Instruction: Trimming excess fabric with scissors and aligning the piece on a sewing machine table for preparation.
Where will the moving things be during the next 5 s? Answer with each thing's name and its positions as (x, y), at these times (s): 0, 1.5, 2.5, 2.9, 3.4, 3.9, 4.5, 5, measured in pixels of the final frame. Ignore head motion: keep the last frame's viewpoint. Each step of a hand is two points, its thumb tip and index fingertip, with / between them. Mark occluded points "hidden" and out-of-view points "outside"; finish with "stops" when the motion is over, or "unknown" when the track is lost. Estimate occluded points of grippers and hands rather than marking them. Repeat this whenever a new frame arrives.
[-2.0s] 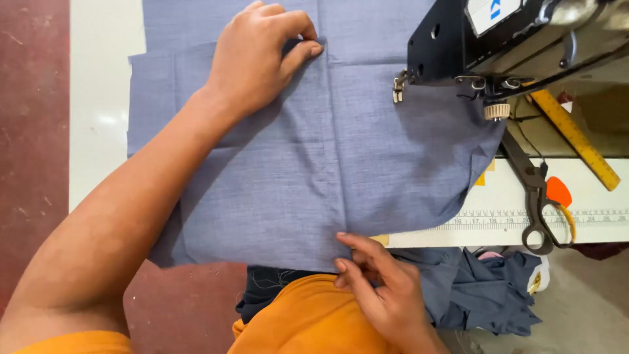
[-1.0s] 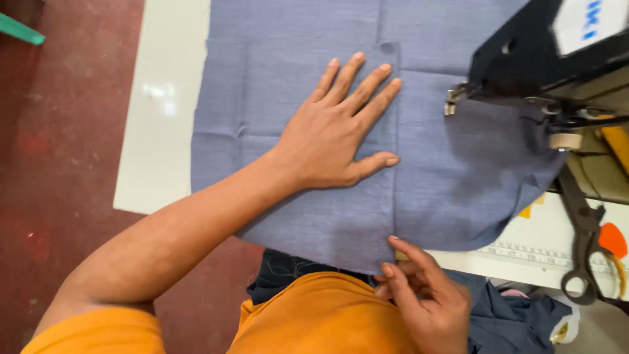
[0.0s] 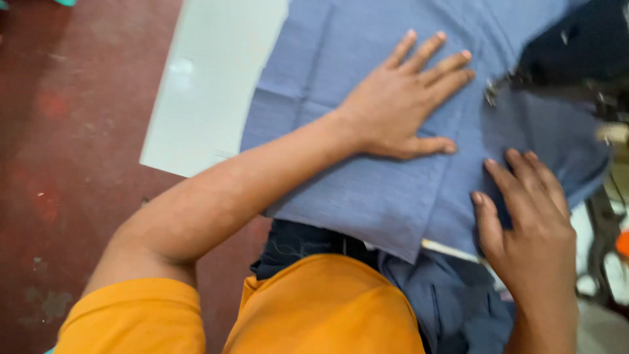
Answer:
blue-gray fabric piece: (428, 103) (450, 103) (444, 104) (449, 109) (444, 117) (439, 124) (452, 115) (462, 104)
left hand: (456, 153)/(472, 73) (485, 153)/(500, 76) (479, 148)/(500, 69) (480, 143)/(507, 68) unknown
right hand: (484, 193)/(489, 164) (491, 167)/(494, 138) (520, 139)/(505, 123) (491, 160)/(488, 134) (482, 239)/(485, 230) (425, 252)/(443, 256) (432, 252)/(445, 229) (501, 231)/(478, 210)

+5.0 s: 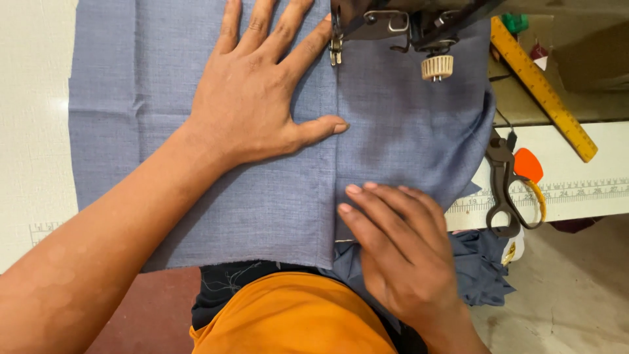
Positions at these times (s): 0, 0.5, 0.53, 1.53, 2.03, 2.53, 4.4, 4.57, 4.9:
blue-gray fabric piece: (285, 88) (278, 86) (278, 85) (280, 68) (288, 66) (282, 65) (274, 28) (271, 36) (275, 51)
left hand: (345, 124)/(333, 20) (344, 127)/(329, 15) (344, 127)/(329, 14) (349, 103)/outside (349, 111)/(340, 12) (346, 116)/(343, 10) (345, 98)/outside (348, 92)/outside (334, 177)/(314, 131)
right hand: (369, 227)/(342, 209) (356, 228)/(328, 208) (357, 228)/(328, 208) unknown

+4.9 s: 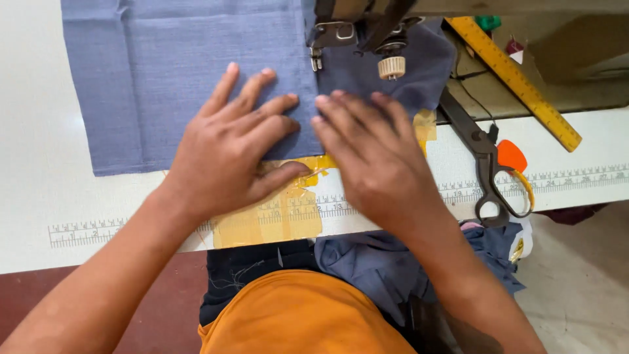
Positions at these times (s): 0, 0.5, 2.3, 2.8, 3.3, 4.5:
blue-gray fabric piece: (251, 59) (247, 66) hidden outside (27, 61) (52, 159)
black tailor scissors: (483, 147) (483, 147) (483, 147) (483, 147) (483, 147) (273, 230)
left hand: (312, 171)/(293, 130) (309, 131)/(293, 141) unknown
right hand: (344, 144)/(315, 116) (350, 140)/(330, 125) (369, 118)/(343, 85) unknown

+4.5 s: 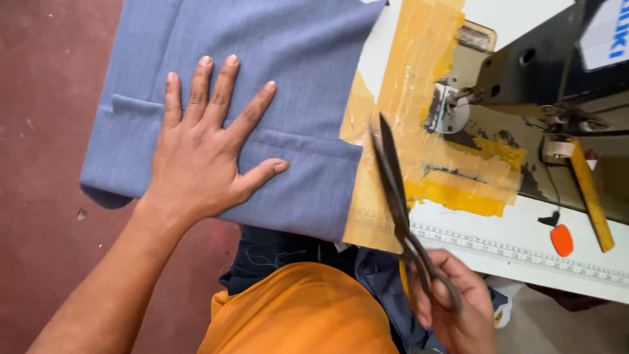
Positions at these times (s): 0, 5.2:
blue-gray fabric piece: (231, 108) (300, 118)
black tailor scissors: (405, 234) (393, 243)
left hand: (287, 164)/(273, 85) (265, 90)/(254, 44)
right hand: (433, 279)/(416, 267) (401, 299)/(396, 280)

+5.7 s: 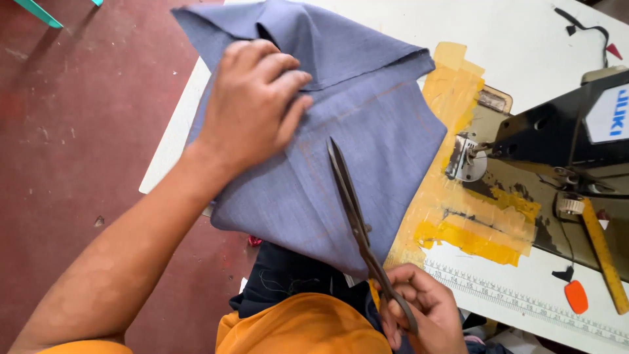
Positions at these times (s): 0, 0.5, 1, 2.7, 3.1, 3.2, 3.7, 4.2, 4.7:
blue-gray fabric piece: (314, 138) (305, 134) (308, 131) (301, 137) (294, 145) (294, 148) (338, 241) (322, 285) (358, 136)
black tailor scissors: (362, 236) (350, 224) (355, 229) hidden (544, 255) (550, 255) (582, 249) stops
left hand: (310, 100)/(307, 74) (312, 146)/(306, 82) (313, 156)/(304, 85) (271, 138)/(255, 73) (213, 120)/(200, 100) (215, 117)/(205, 104) (377, 279)/(392, 241) (176, 270)/(202, 241) (406, 76)/outside
right hand: (388, 296)/(381, 284) (379, 281)/(370, 271) (382, 288)/(375, 277) unknown

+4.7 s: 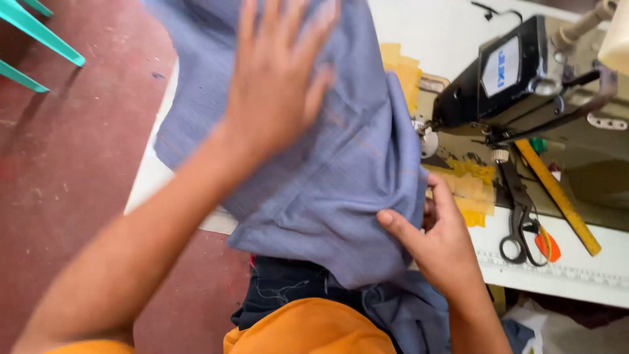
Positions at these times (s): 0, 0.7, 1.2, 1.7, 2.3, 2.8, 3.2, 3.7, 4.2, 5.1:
blue-gray fabric piece: (300, 133) (278, 140) (304, 137) (363, 150) (378, 159) (384, 163) (385, 161) (378, 160) (385, 176) (392, 172)
left hand: (330, 76)/(338, 10) (286, 180)/(282, 122) (346, 170)/(343, 114) (384, 142)/(395, 108) (412, 195)/(411, 130) (419, 188)/(417, 122) (410, 219)/(423, 162) (405, 216)/(418, 161) (405, 228)/(416, 185) (391, 195)/(408, 151)
right hand: (384, 214)/(406, 179) (362, 260)/(364, 228) (384, 210)/(389, 175) (425, 192)/(431, 161) (416, 196)/(424, 158) (425, 184)/(429, 148) (521, 209)/(523, 193) outside/(624, 244) (610, 231)/(590, 251) (421, 275)/(406, 254)

